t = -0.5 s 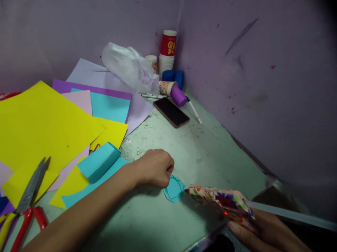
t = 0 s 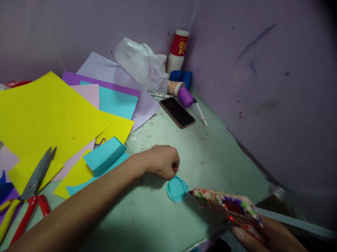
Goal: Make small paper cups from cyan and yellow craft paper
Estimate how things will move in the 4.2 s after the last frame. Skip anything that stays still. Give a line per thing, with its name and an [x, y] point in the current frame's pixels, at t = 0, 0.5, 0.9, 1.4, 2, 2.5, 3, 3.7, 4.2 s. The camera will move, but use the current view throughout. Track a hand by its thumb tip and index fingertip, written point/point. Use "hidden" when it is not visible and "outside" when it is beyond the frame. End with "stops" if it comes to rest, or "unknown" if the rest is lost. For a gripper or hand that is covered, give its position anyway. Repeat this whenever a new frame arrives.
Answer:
floral hot glue gun: hidden [214, 202] [200, 193] [191, 191] [189, 194] [189, 200] [196, 208] [198, 203] [194, 201]
left hand: [169, 174]/[174, 176] [163, 172]/[167, 173] [165, 175]/[168, 171] [167, 176]/[172, 169] [164, 174]/[170, 170] stops

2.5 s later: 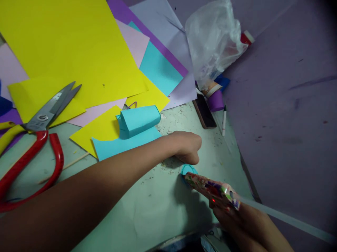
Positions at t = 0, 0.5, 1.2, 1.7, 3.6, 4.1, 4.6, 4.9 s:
floral hot glue gun: [214, 191] [219, 199] [218, 195] [216, 193] [223, 199] [226, 197] [232, 193] [239, 159]
right hand: [209, 206]/[196, 184] [216, 215]/[200, 191] [218, 212]/[203, 192] [211, 211]/[198, 191] [220, 216]/[207, 196] [222, 218]/[212, 201] [232, 210]/[221, 199] [242, 172]/[235, 173]

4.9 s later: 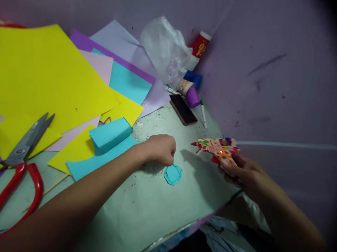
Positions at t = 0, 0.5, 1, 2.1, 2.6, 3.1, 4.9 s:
cyan paper cup tube: [111, 135] [111, 135] [106, 137] [141, 148] [147, 173] [197, 184] hidden
floral hot glue gun: [219, 148] [191, 140] [195, 142] stops
left hand: [164, 160]/[168, 163] [156, 153]/[163, 148] [96, 146]/[95, 125] [129, 159]/[111, 119] [166, 181]/[161, 154] unknown
right hand: [216, 161]/[215, 164] [199, 146]/[195, 144] [222, 153]/[216, 148] [176, 162]/[163, 133] [201, 176]/[189, 146] [192, 191]/[205, 155] unknown

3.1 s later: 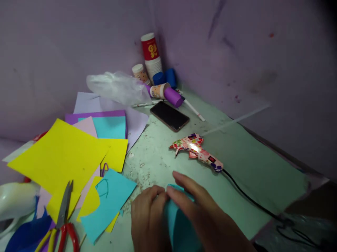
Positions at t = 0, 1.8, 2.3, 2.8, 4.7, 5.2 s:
cyan paper cup tube: [181, 223] hidden hidden [176, 207] hidden hidden

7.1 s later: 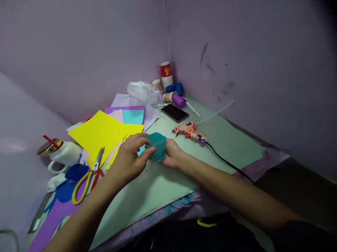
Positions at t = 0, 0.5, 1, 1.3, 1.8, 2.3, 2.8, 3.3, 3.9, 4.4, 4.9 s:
cyan paper cup tube: [156, 146] [157, 147] [169, 152] [173, 160] [181, 161] [183, 164] [183, 164] [181, 165] [184, 165] stops
small cyan paper disc: hidden [159, 159] [162, 164] [164, 166] stops
left hand: [154, 148]/[152, 149] [154, 148]/[152, 152] [169, 159]/[167, 145] [153, 161]/[154, 159] [174, 178]/[175, 179] [178, 179]/[181, 177] [181, 190]/[181, 178] [181, 193]/[180, 178] [178, 190]/[180, 175] [171, 182]/[179, 171] [169, 181]/[179, 170]
right hand: [156, 138]/[147, 139] [165, 132]/[157, 135] [172, 163]/[150, 143] [183, 167]/[161, 156] [195, 159]/[167, 156] [192, 157]/[175, 165] [187, 161]/[176, 166] [183, 161]/[175, 168] [188, 164]/[176, 167] [186, 166]/[177, 166] [188, 165]/[176, 164]

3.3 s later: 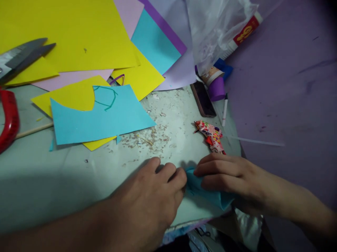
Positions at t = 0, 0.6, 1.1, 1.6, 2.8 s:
cyan paper cup tube: [212, 193] [210, 190] [208, 189] [207, 188] [240, 194]
left hand: [172, 214]/[178, 190] [171, 209]/[180, 187] [169, 196]/[183, 181] [166, 192]/[183, 180] [163, 188]/[186, 182]
right hand: [219, 188]/[201, 191] [216, 190]/[198, 187] [212, 193]/[200, 185] [213, 191]/[201, 182] [228, 222]/[268, 164]

